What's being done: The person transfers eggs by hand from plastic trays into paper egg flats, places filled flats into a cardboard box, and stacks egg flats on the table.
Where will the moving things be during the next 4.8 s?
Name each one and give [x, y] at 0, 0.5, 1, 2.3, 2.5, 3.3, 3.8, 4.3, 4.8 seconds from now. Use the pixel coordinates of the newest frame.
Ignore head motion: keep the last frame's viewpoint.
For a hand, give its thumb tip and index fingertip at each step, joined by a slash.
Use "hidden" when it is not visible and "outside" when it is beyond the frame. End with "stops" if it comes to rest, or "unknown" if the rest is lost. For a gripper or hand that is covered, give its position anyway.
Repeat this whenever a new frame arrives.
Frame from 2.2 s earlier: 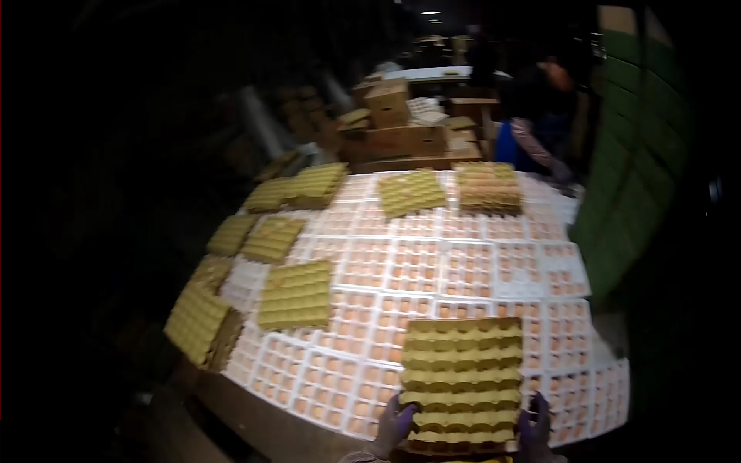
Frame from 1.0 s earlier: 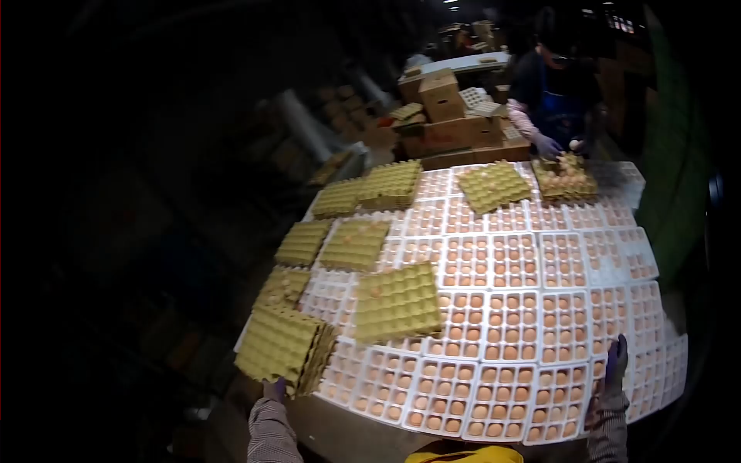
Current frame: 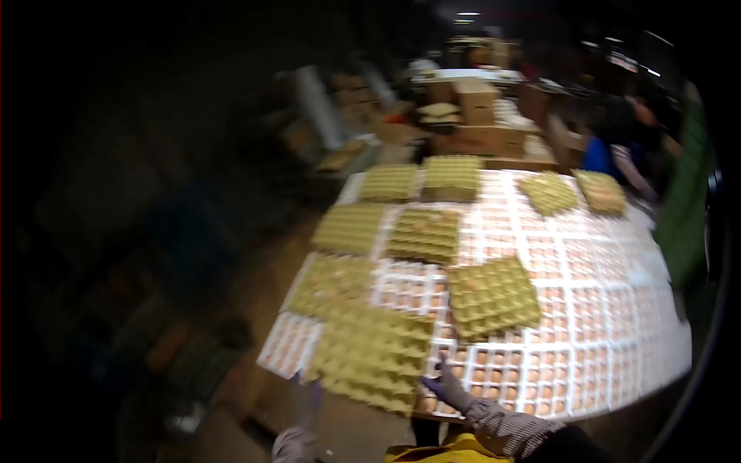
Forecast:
stack of empty paper egg flats: [370, 354] [374, 355] [376, 336] [374, 350] [387, 346] [456, 334] stops
paper egg flat with one egg: [493, 297] [493, 297] [486, 303] [520, 290] stops
yellow-green paper egg flat: [424, 235] [424, 235] [424, 235] [424, 235] [424, 235] [426, 233] [413, 238] [336, 309] [340, 316]
left hand: [319, 381]/[307, 369] [326, 368]/[315, 362] [335, 347]/[337, 342] [322, 341]/[333, 341] [332, 333]/[344, 332] [393, 238]/[380, 235] [370, 231]/[372, 234] [310, 279]/[306, 263] [324, 291]/[322, 285]
right hand: [420, 379]/[446, 354] [471, 348]/[482, 341] [524, 305]/[528, 315] [428, 355]/[415, 362] [448, 353]/[439, 353] [461, 249]/[466, 245] [434, 233]/[438, 237] [357, 302]/[362, 293] [359, 317]/[365, 304]

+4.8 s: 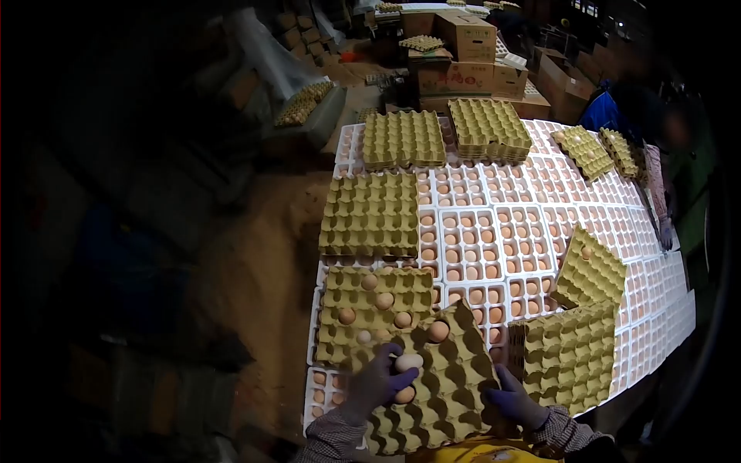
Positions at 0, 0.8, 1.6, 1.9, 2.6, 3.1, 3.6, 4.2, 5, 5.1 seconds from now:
stack of empty paper egg flats: [565, 354] [565, 354] [565, 354] [565, 354] [551, 367] [567, 363] [627, 385] [583, 370] [538, 324] [531, 275]
yellow-green paper egg flat: [426, 380] [433, 392] [420, 408] [464, 373] [558, 360] [573, 358] [629, 381] hidden hidden hidden
empty yellow-green paper egg flat: [369, 214] [369, 214] [369, 214] [369, 214] [369, 214] [367, 204] [576, 304] [564, 356] [532, 320] [524, 272]
left hand: [413, 372]/[399, 356] [417, 405]/[407, 391] [416, 358]/[402, 344] [385, 381]/[381, 350] [503, 313]/[491, 296] [420, 233]/[401, 211] [609, 410]/[620, 376] [547, 410]/[534, 395] [490, 346]/[486, 329] [470, 321]/[471, 303]
right hand: [485, 395]/[481, 369] [489, 401]/[485, 382] [466, 407]/[458, 385] [532, 399]/[532, 373] [609, 375]/[623, 348] [574, 371]/[593, 347] [638, 377]/[633, 347] [612, 366]/[620, 341] [593, 339]/[594, 321] [587, 315]/[589, 294]

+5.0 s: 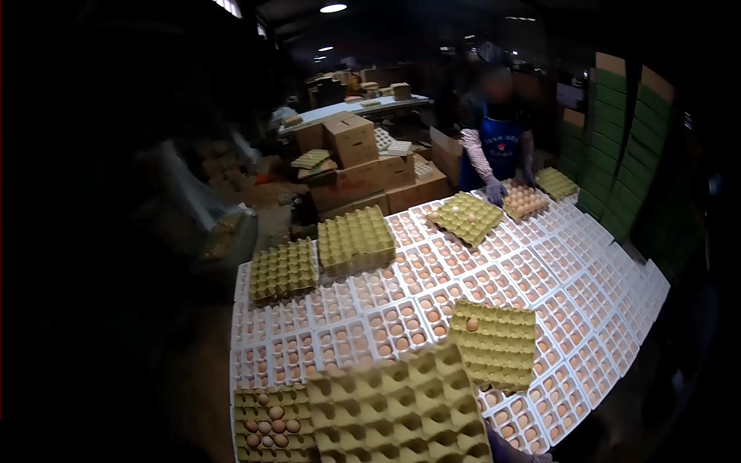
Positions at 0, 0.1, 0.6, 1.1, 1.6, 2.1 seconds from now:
stack of empty paper egg flats: [399, 414] [378, 376] [379, 303] stops
paper egg flat with one egg: [493, 345] [493, 345] [488, 347] [498, 345] [449, 395] [440, 400]
empty yellow-green paper egg flat: [399, 411] [378, 373] [375, 298] stops
left hand: [345, 440]/[350, 426] [324, 422]/[330, 407] [344, 337]/[350, 336] [385, 423]/[364, 407] [278, 460]/[288, 456] [277, 450]/[279, 441]
right hand: [474, 413]/[476, 394] [454, 396]/[455, 375] [532, 337]/[548, 338] [550, 346]/[541, 347] [500, 391]/[494, 395] [487, 397]/[483, 394]

